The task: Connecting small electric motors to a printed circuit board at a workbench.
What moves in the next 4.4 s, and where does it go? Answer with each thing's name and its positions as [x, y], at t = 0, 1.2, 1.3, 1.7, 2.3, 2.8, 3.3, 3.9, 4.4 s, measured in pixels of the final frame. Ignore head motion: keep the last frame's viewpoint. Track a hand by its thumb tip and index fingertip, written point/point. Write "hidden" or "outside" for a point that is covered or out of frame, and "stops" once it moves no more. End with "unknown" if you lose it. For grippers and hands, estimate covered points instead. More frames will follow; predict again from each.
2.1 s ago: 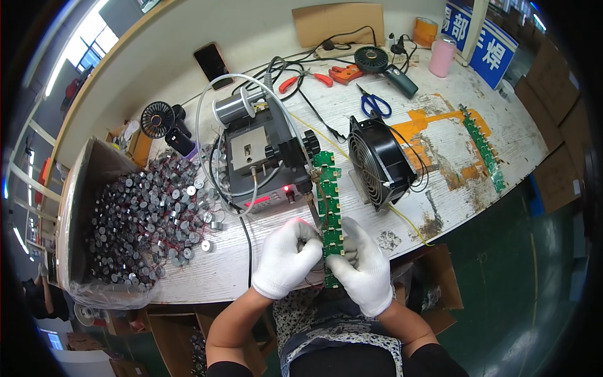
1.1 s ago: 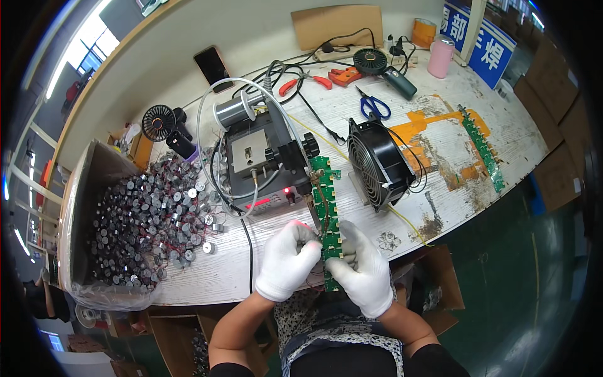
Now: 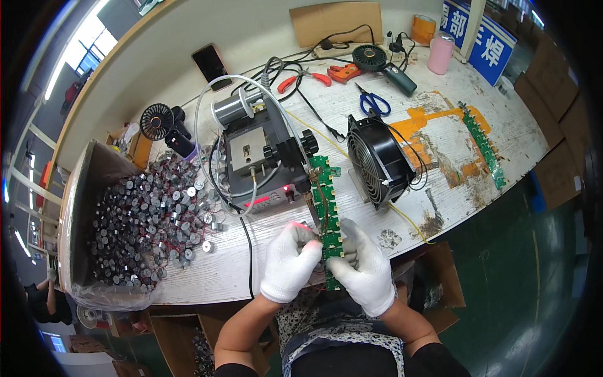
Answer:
long green circuit board strip: [329, 224] [344, 236] [344, 236] [345, 230] [340, 233] [345, 235] [344, 234] [337, 242] [332, 244]
left hand: [315, 242]/[312, 241] [215, 189]/[203, 170] [218, 178]/[205, 158] [232, 142]/[226, 128] [230, 184]/[227, 178] [213, 250]/[206, 246] [245, 239]/[242, 231] [224, 244]/[223, 239] [296, 269]/[295, 260]
right hand: [333, 263]/[344, 220] [348, 254]/[359, 217] [348, 253]/[359, 217] [352, 251]/[360, 216] [347, 247]/[352, 216] [350, 251]/[355, 217] [354, 259]/[350, 244] [346, 264]/[342, 250] [339, 267]/[337, 257]

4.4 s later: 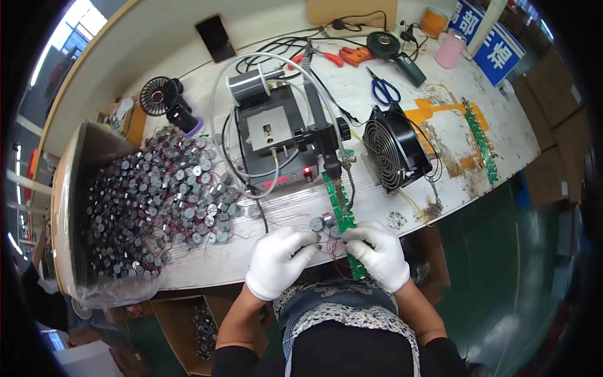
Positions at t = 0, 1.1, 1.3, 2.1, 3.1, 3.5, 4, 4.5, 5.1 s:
small silver motor with wires: hidden hidden hidden [316, 251] [315, 237] stops
left hand: [312, 249]/[312, 240] [332, 258]/[332, 251] [329, 259]/[332, 252] [331, 242]/[325, 240] [331, 232]/[326, 229] stops
right hand: [352, 246]/[350, 236] [347, 253]/[345, 247] [346, 255]/[344, 248] [349, 254]/[347, 240] [345, 244]/[363, 208] [346, 239]/[365, 202] [346, 236]/[365, 201] [347, 235]/[366, 200] [345, 238]/[363, 205]

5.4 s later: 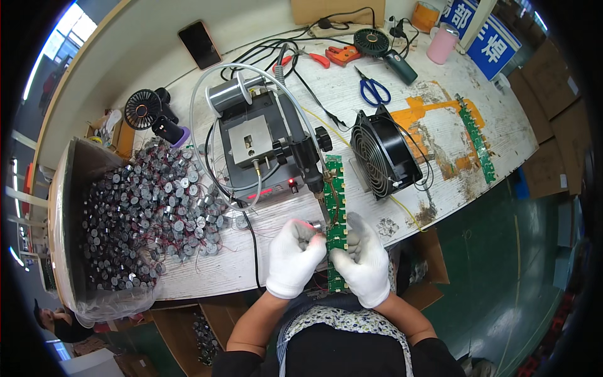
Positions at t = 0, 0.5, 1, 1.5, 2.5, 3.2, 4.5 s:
small silver motor with wires: [303, 244] [307, 241] [306, 242] [302, 241] [308, 241] [307, 242] [292, 249]
left hand: [321, 236]/[314, 235] [323, 234]/[315, 233] [320, 234]/[313, 233] [317, 237]/[312, 238] [325, 234]/[318, 232] [323, 236]/[316, 233] [294, 252]/[292, 252]

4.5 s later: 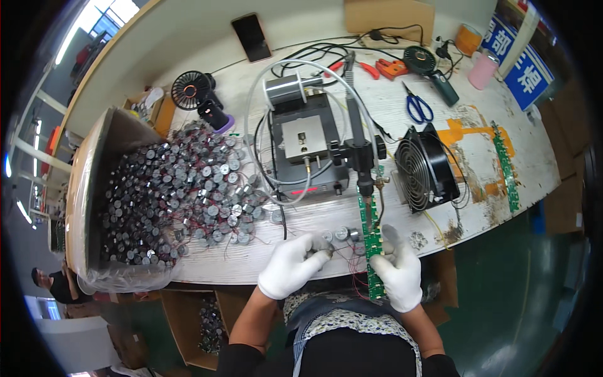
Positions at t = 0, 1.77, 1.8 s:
left hand: [325, 253]/[323, 253] [331, 244]/[333, 239] [333, 247]/[335, 242]
right hand: [374, 259]/[385, 227] [369, 267]/[371, 243] [368, 268]/[370, 244]

